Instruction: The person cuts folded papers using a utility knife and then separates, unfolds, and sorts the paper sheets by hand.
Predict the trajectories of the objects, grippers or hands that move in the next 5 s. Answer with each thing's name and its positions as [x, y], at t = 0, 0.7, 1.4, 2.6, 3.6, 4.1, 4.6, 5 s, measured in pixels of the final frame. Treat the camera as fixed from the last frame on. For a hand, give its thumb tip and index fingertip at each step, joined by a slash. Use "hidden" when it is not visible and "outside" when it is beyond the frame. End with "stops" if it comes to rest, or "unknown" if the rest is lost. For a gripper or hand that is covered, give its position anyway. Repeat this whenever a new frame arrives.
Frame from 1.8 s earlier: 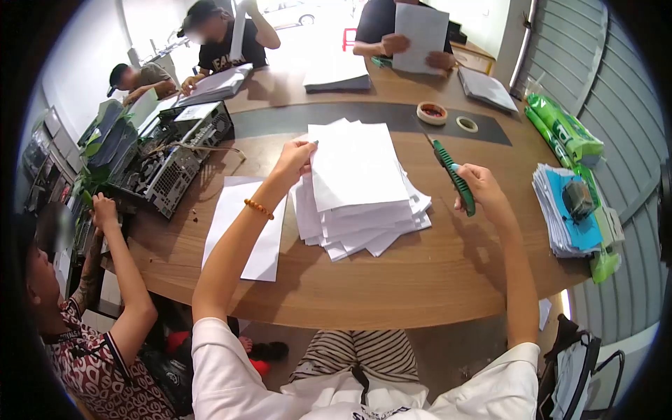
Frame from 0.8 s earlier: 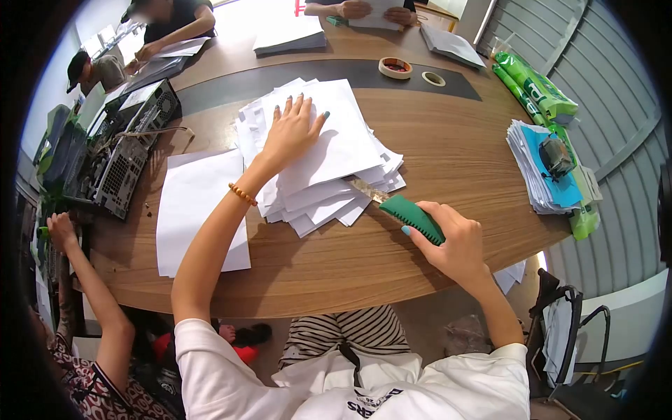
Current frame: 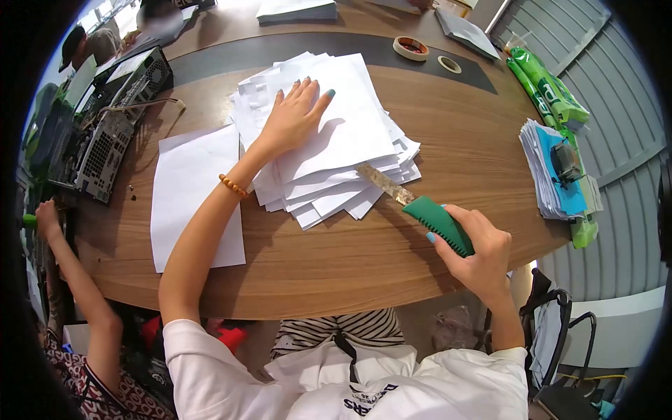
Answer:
green utility knife: [423, 212] [431, 193] [401, 110] [447, 112] [425, 123] [418, 128] [415, 129] [412, 135]
right hand: [437, 235]/[449, 208] [445, 213]/[454, 187] [413, 125]/[421, 106] [454, 128]/[460, 118] [439, 142]/[446, 128] [435, 150]/[438, 134] [432, 150]/[436, 133] [429, 156]/[432, 138]

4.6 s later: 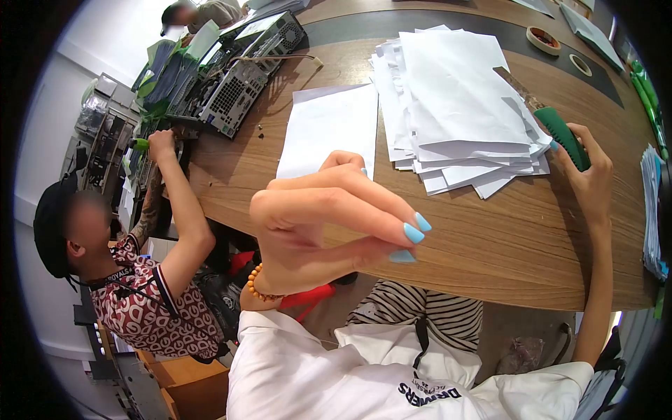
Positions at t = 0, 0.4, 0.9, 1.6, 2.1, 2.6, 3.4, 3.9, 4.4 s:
green utility knife: [548, 121] [545, 124] [540, 126] [538, 129] [538, 129] [538, 129] [533, 137] [574, 108] [565, 190]
folded white paper: [330, 136] [330, 136] [330, 136] [330, 136] [330, 136] [290, 129] [369, 29] [465, 90] [465, 90]
left hand: [393, 249]/[397, 237] [300, 142]/[271, 120] [328, 131]/[327, 116] [401, 229]/[421, 218] [275, 118]/[251, 103] [248, 123]/[249, 126] [336, 41]/[345, 51] [424, 49]/[395, 37] [462, 73]/[464, 60]
right hand: [563, 147]/[568, 129] [559, 150]/[564, 133] [555, 152]/[561, 133] [553, 154]/[558, 136] [553, 153]/[558, 135] [552, 153]/[560, 136] [546, 160]/[555, 141] [580, 135]/[584, 128] [574, 220]/[589, 194]

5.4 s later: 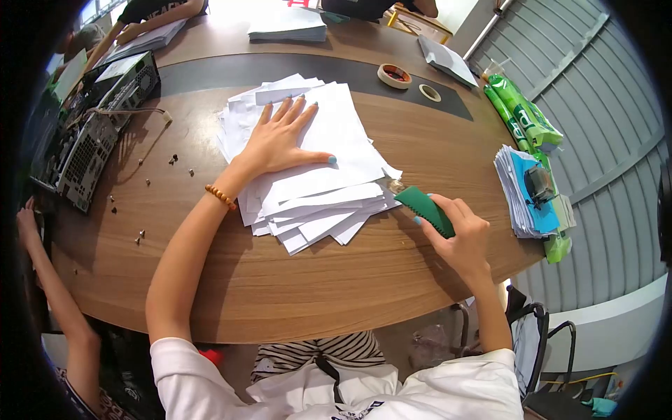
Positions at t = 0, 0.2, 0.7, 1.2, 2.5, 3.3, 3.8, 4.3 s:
green utility knife: [412, 199] [408, 196] [412, 185] [409, 181] [349, 96] [486, 156] stops
left hand: [329, 164]/[312, 105] [328, 166]/[312, 106] [335, 164]/[326, 110] [342, 179]/[326, 118] [342, 179]/[345, 134] [342, 177]/[348, 133] [339, 167]/[347, 134] [246, 85]/[207, 102]
right hand: [425, 220]/[435, 197] [422, 215]/[431, 193] [429, 203]/[434, 178] [422, 197]/[427, 174] [361, 107]/[369, 95] [483, 163]/[495, 160] [477, 141]/[490, 136] [406, 112]/[406, 111]

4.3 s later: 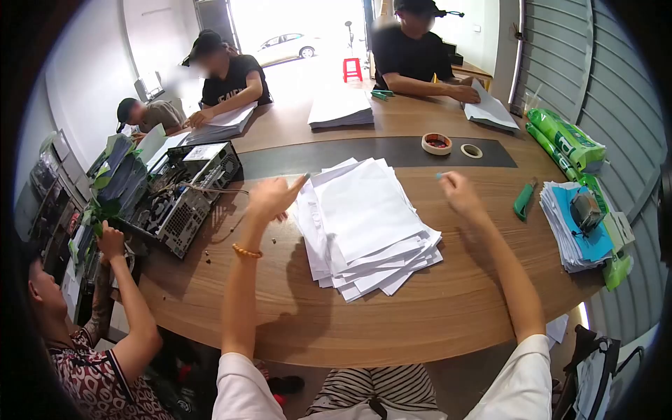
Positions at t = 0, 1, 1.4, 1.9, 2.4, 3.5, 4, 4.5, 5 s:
folded white paper: [368, 210] [366, 202] [369, 206] [361, 215] [321, 206] [310, 246] [306, 257] [321, 265] [324, 263]
white paper sheet: hidden hidden hidden hidden [385, 207] [389, 202] [330, 239] [324, 253] [325, 255]
white paper sheet: hidden hidden hidden hidden hidden hidden [386, 228] [386, 228] [466, 226]
left hand: [308, 177]/[282, 188] [346, 216]/[330, 221] [341, 214]/[326, 220] [327, 218]/[324, 218] [285, 207]/[292, 205] [279, 244]/[288, 232] [279, 246]/[288, 227] [294, 251]/[297, 234] [292, 250]/[297, 235]
right hand: [439, 178]/[441, 177] [402, 213]/[410, 203] [408, 209]/[410, 207] [409, 211]/[408, 210] [411, 207]/[411, 198] [411, 176]/[406, 185] [321, 218]/[302, 209] [330, 213]/[327, 181] [478, 266]/[474, 246]

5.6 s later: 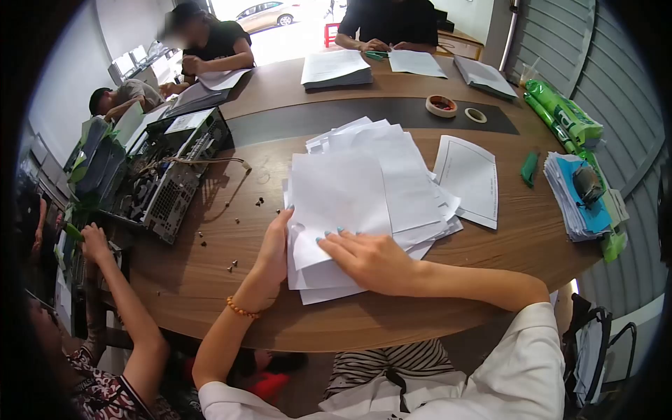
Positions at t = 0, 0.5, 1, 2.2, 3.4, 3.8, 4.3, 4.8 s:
white sheet with printed border: [467, 181] [467, 181] [474, 162] [323, 213] [335, 217] [325, 214] [323, 224] [322, 221]
white sheet with printed text: [404, 178] [404, 178] [404, 178] [404, 178] [411, 146] [415, 121] [346, 130] [345, 137]
left hand: [301, 213]/[311, 206] [302, 223]/[307, 210] [303, 219]/[308, 210] [274, 194]/[310, 198] [306, 219]/[303, 209] [301, 216]/[299, 206] stops
right hand: [344, 256]/[327, 239] [461, 196]/[462, 157] [483, 211]/[474, 184] [357, 166]/[363, 165] [427, 124]/[429, 122] [444, 110]/[443, 108] [404, 110]/[398, 111] [362, 177]/[359, 170]

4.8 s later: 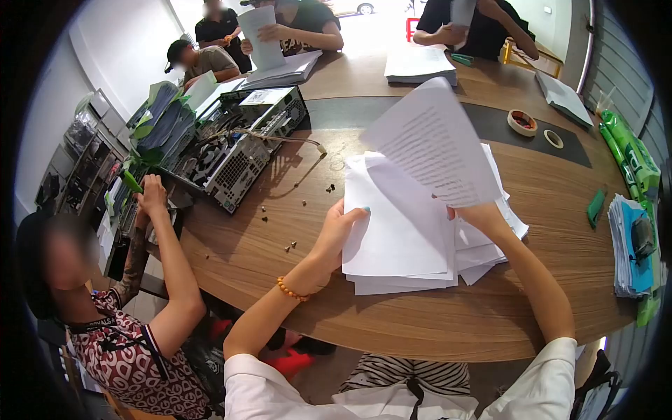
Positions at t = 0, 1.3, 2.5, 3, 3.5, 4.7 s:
folded white paper: [399, 229] [397, 222] [398, 204] [398, 218] [393, 221] [389, 227]
white sheet with printed text: [436, 145] [396, 211] [401, 198] [404, 214] [409, 216] [387, 223]
white sheet with printed text: [475, 233] [475, 233] [475, 233] [475, 233] [464, 194] [425, 174]
left hand: [366, 211]/[368, 200] [366, 206]/[368, 195] [369, 200]/[358, 179] [369, 202]/[367, 196] [367, 206]/[363, 199] [370, 207]/[371, 202]
right hand: [439, 185]/[437, 177] [431, 190]/[439, 173] [421, 198]/[422, 165] [444, 178]/[448, 162] [475, 175]/[482, 178] [450, 206]/[437, 203]

